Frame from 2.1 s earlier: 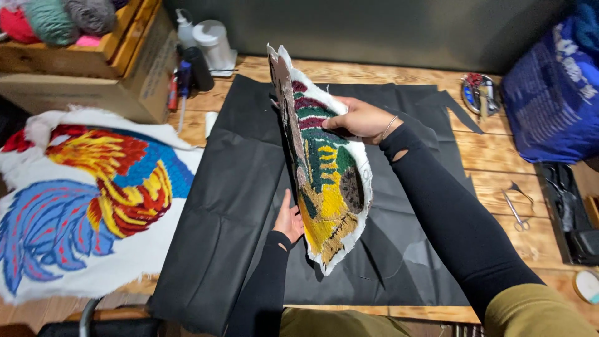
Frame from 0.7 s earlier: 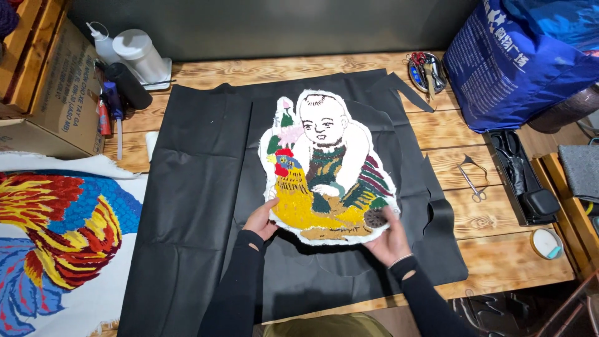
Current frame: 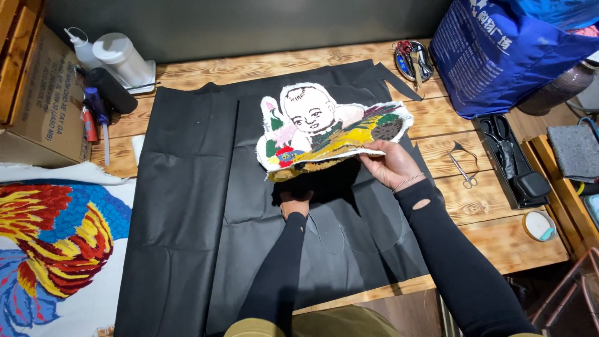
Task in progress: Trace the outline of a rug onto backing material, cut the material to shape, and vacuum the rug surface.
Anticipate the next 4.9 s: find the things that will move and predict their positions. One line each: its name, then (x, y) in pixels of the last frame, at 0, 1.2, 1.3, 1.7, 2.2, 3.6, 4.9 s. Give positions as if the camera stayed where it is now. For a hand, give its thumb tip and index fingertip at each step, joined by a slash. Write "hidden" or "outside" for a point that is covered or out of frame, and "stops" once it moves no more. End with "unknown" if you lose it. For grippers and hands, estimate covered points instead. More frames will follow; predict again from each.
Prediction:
tufted baby-and-rooster rug: (329, 136) (299, 39) (295, 27) (335, 114) (334, 123) (386, 161) (388, 166)
cut-out black backing piece: (332, 201) (217, 188) (207, 198) (196, 194) (207, 186) stops
left hand: (311, 192)/(292, 192) (135, 183)/(143, 188) (125, 193)/(130, 200) (117, 212)/(120, 222) (224, 170)/(226, 176) (352, 152)/(347, 131) (352, 150)/(346, 134)

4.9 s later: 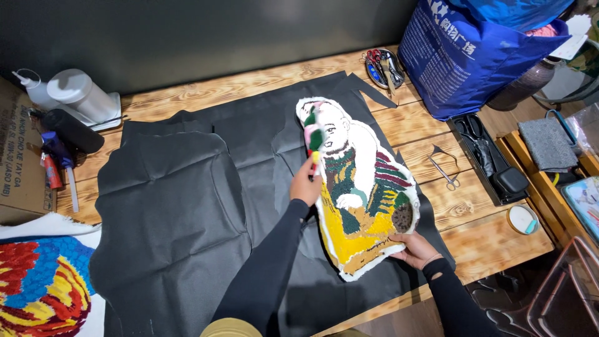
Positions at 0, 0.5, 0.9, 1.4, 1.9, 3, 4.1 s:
tufted baby-and-rooster rug: (358, 187) (345, 187) (346, 187) (337, 190) (335, 190) (326, 186) (300, 165)
left hand: (318, 176)/(310, 158) (294, 191)/(289, 190) (303, 198)/(302, 193) (296, 198)/(300, 195) (296, 199)/(299, 195) (289, 185)/(292, 179) (336, 187)/(337, 177)
right hand: (392, 234)/(386, 233) (392, 235)/(386, 237) (393, 234)/(385, 235) (381, 237)/(376, 234) (386, 227)/(386, 218) (375, 217)/(382, 204) (363, 140)/(339, 141)

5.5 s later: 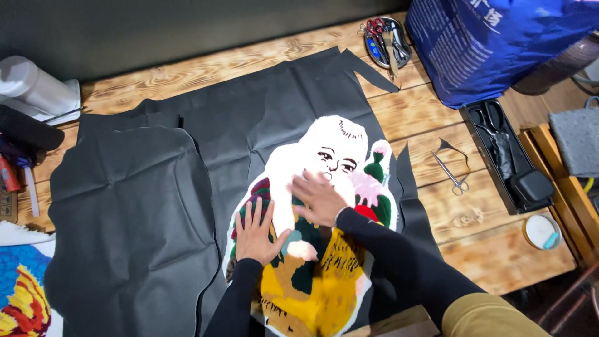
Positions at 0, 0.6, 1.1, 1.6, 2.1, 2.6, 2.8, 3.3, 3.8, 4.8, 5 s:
left hand: (289, 231)/(271, 201) (288, 226)/(268, 197) (286, 227)/(266, 196) (286, 226)/(262, 197) (285, 226)/(261, 198) (282, 231)/(259, 201) (280, 249)/(259, 218) (266, 282)/(246, 251) (251, 266)/(229, 254) (245, 262)/(239, 259) (245, 264)/(242, 262)
right hand: (297, 208)/(292, 183) (307, 162)/(306, 146) (335, 126)/(336, 108) (295, 155)/(290, 138) (321, 181)/(315, 160) (335, 221)/(332, 194) (374, 202)/(378, 178) (329, 276)/(326, 246) (375, 281)/(389, 261) (357, 293)/(358, 292) (351, 298)/(365, 286)

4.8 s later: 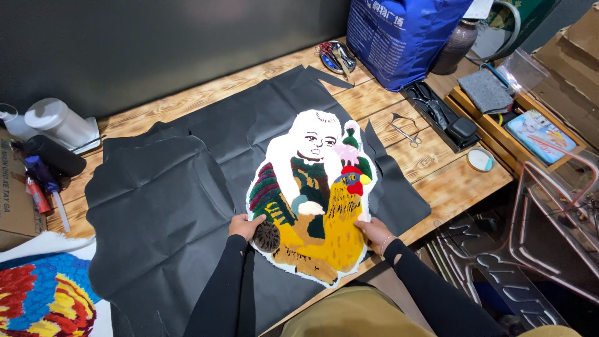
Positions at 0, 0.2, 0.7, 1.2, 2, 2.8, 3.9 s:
tufted baby-and-rooster rug: (311, 197) (310, 198) (310, 192) (325, 176) (320, 170) stops
left hand: (263, 216)/(257, 220) (264, 218)/(260, 220) (269, 215)/(276, 216) (293, 202)/(296, 203) (298, 208)/(287, 208) (297, 211)/(285, 210) (296, 213)/(281, 213)
right hand: (355, 221)/(357, 224) (352, 227)/(361, 219) (358, 213)/(366, 200) (372, 181)/(374, 167) (383, 172)/(382, 174) stops

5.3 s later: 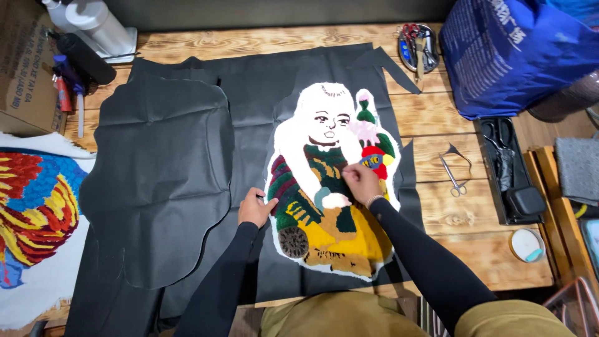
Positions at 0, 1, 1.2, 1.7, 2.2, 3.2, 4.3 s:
tufted baby-and-rooster rug: (332, 183) (332, 183) (332, 183) (332, 183) (334, 184) (332, 186) (13, 206)
large black backing sheet: (251, 164) (251, 164) (251, 164) (251, 164) (251, 164) (248, 167) (275, 181)
left hand: (277, 201)/(262, 198) (273, 199)/(257, 199) (272, 199)/(256, 199) (268, 192)/(258, 197) (273, 190)/(266, 202) (290, 182)/(292, 175) outside
right hand: (346, 173)/(348, 171) (322, 148)/(319, 151) (333, 142)/(327, 146) (385, 129)/(382, 133) (431, 153)/(425, 165) (409, 223)/(426, 216) (398, 229)/(414, 233)

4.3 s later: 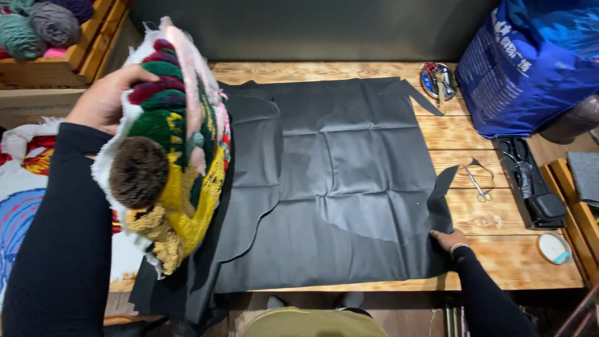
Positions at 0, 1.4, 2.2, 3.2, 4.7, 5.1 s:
tufted baby-and-rooster rug: (168, 150) outside outside (121, 140) (212, 142) (192, 142)
cut-out black backing piece: (248, 173) (248, 173) (181, 150) (432, 99) (388, 172) (395, 178)
large black backing sheet: (314, 187) (250, 173) (265, 189) stops
left hand: (148, 77)/(160, 78) outside outside (63, 65)/(79, 60) (188, 81)/(200, 79) (166, 82)/(177, 81)
right hand: (432, 230)/(446, 236) (164, 229)/(172, 209) (143, 189)/(152, 187) (506, 58)/(500, 69) (338, 195)/(357, 179) (325, 186)/(329, 174)

